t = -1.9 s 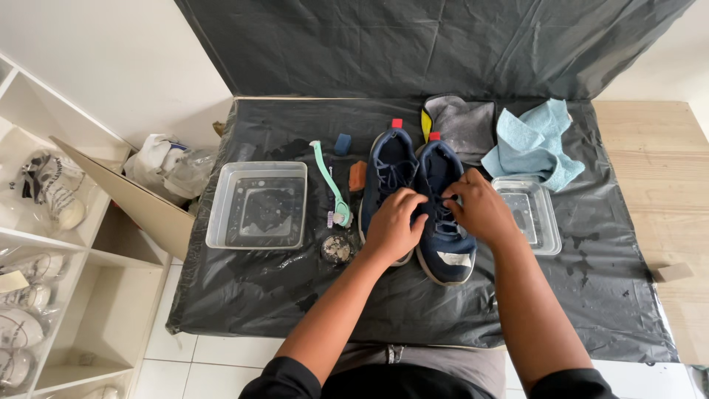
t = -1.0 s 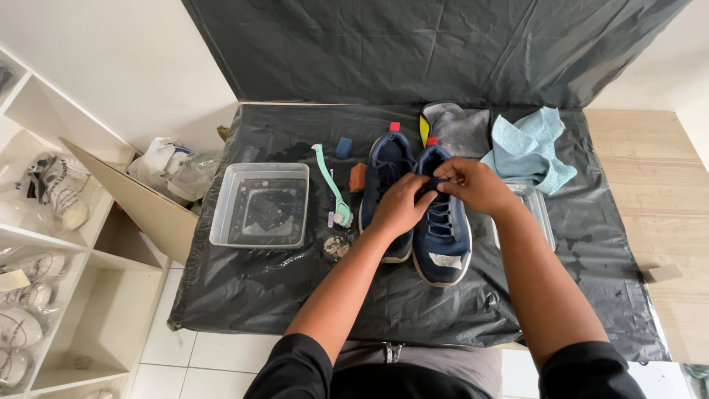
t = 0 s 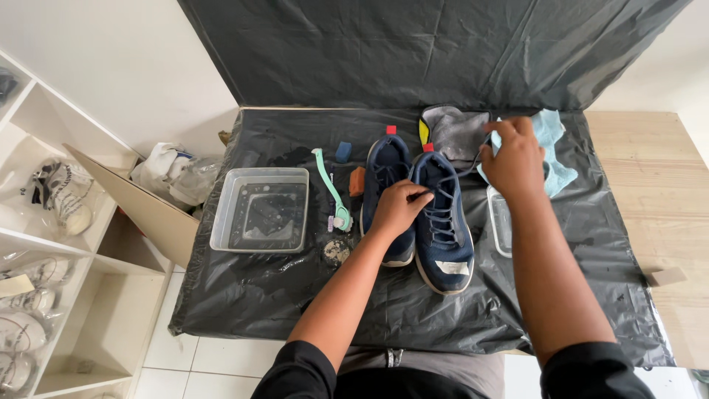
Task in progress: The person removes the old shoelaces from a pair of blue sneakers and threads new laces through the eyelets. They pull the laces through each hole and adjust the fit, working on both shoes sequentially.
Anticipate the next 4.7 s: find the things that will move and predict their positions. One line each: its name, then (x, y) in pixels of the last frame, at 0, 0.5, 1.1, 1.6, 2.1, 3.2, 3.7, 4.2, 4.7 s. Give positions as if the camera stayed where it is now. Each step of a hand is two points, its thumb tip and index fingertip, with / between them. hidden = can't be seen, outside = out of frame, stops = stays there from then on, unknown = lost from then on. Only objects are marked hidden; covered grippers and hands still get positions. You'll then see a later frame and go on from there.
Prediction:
navy shoelace: (443, 211) (440, 216) (443, 216) (441, 219) (443, 218) (446, 213) (449, 220) (449, 226) (448, 228)
left hand: (429, 192)/(428, 192) (428, 195)/(428, 191) (427, 195)/(428, 193) (428, 191)/(431, 188) (425, 191)/(427, 190) (402, 189)/(400, 180) (418, 202)/(429, 170) (430, 216)/(432, 189) (419, 204)/(424, 197)
right hand: (484, 151)/(487, 132) (437, 179)/(438, 178) (442, 199)/(447, 193) (453, 187)/(450, 184) (497, 164)/(495, 166) (503, 152)/(499, 152) (447, 199)/(442, 194) (439, 215)/(446, 204) (436, 214)/(442, 210)

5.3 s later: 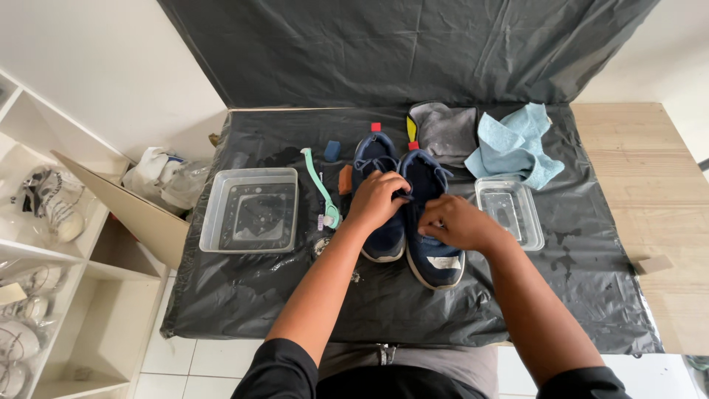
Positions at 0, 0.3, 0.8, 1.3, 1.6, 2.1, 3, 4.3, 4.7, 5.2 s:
right hand: (416, 231)/(420, 230) (405, 220)/(418, 198) (424, 212)/(427, 210) (432, 229)/(427, 226) (425, 240)/(425, 237) (422, 229)/(437, 224) (411, 241)/(425, 239) (416, 246)/(421, 245) (426, 179)/(428, 181) (444, 204)/(439, 201)

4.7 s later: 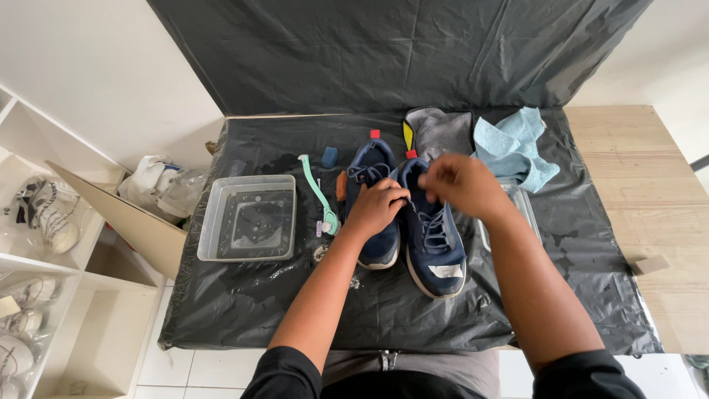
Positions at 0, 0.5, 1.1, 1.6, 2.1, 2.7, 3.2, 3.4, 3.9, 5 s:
left hand: (403, 200)/(410, 195) (405, 203)/(407, 198) (431, 207)/(413, 188) (435, 221)/(427, 220) (433, 224)/(432, 222) (438, 226)/(431, 234) (431, 240)/(415, 244) (420, 230)/(413, 236) (425, 235)/(411, 247) (428, 229)/(421, 223)
right hand: (424, 185)/(426, 187) (442, 209)/(437, 206) (445, 210)/(438, 200) (439, 211)/(436, 203) (442, 209)/(437, 200) (444, 209)/(440, 199) (439, 214)/(435, 204) (441, 213)/(435, 203) (441, 211)/(432, 183) (435, 210)/(437, 200)

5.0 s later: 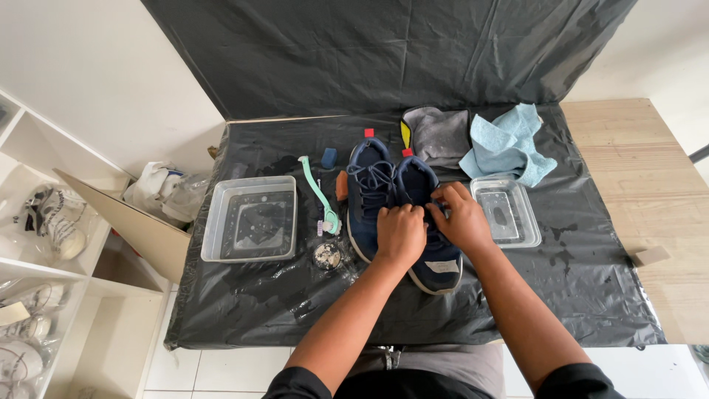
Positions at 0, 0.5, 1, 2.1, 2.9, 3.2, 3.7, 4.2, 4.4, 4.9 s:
navy shoelace: (432, 233) (431, 234) (431, 231) (426, 224) (432, 215) (424, 213) (420, 223) stops
left hand: (425, 226)/(418, 220) (424, 219)/(421, 222) (422, 214)/(418, 210) (403, 215)/(423, 194) (414, 225)/(410, 199) (407, 220)/(403, 214) (401, 216)/(394, 212) (400, 217)/(394, 213) (402, 216)/(399, 211) (405, 217)/(402, 211)
right hand: (431, 207)/(433, 197) (434, 208)/(427, 198) (433, 206)/(426, 196) (427, 215)/(425, 212) (446, 191)/(466, 175) (422, 229)/(422, 218) (423, 235)/(425, 235) (419, 247)/(427, 253) (421, 245)/(418, 250) (428, 229)/(427, 228)

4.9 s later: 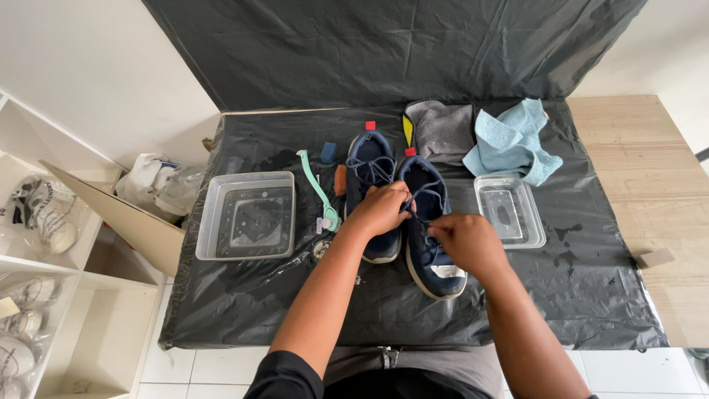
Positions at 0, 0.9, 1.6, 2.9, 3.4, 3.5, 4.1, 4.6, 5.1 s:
left hand: (408, 217)/(406, 210) (404, 219)/(399, 213) (422, 223)/(416, 216) (429, 228)/(420, 228) (437, 242)/(429, 234) (432, 238)/(427, 238) (419, 237)/(419, 237) (421, 247)/(414, 259) (433, 270)/(425, 282)
right hand: (433, 230)/(432, 228) (433, 270)/(432, 270) (438, 228)/(436, 217) (440, 208)/(440, 205) (442, 205)/(446, 205) (443, 211)/(444, 207) (442, 205)/(441, 198) (444, 200)/(442, 190) (441, 202)/(437, 192)

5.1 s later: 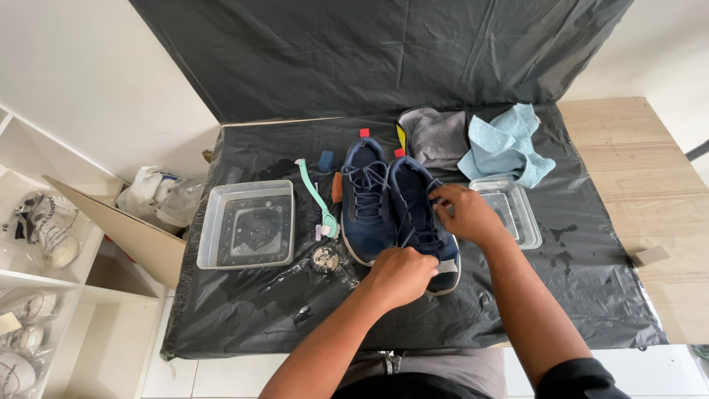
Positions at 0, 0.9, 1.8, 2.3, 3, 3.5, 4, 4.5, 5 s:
left hand: (430, 273)/(423, 285) (408, 336)/(389, 339) (399, 226)/(411, 216) (409, 256)/(410, 229) (410, 252)/(406, 222) (410, 252)/(405, 222) (398, 223)/(400, 223) stops
right hand: (437, 206)/(432, 197) (432, 208)/(427, 202) (415, 238)/(415, 229) (423, 258)/(425, 257) (436, 270)/(442, 269) (415, 248)/(421, 249) (413, 237)/(421, 244) (413, 243)/(427, 236) (453, 287)/(466, 289)

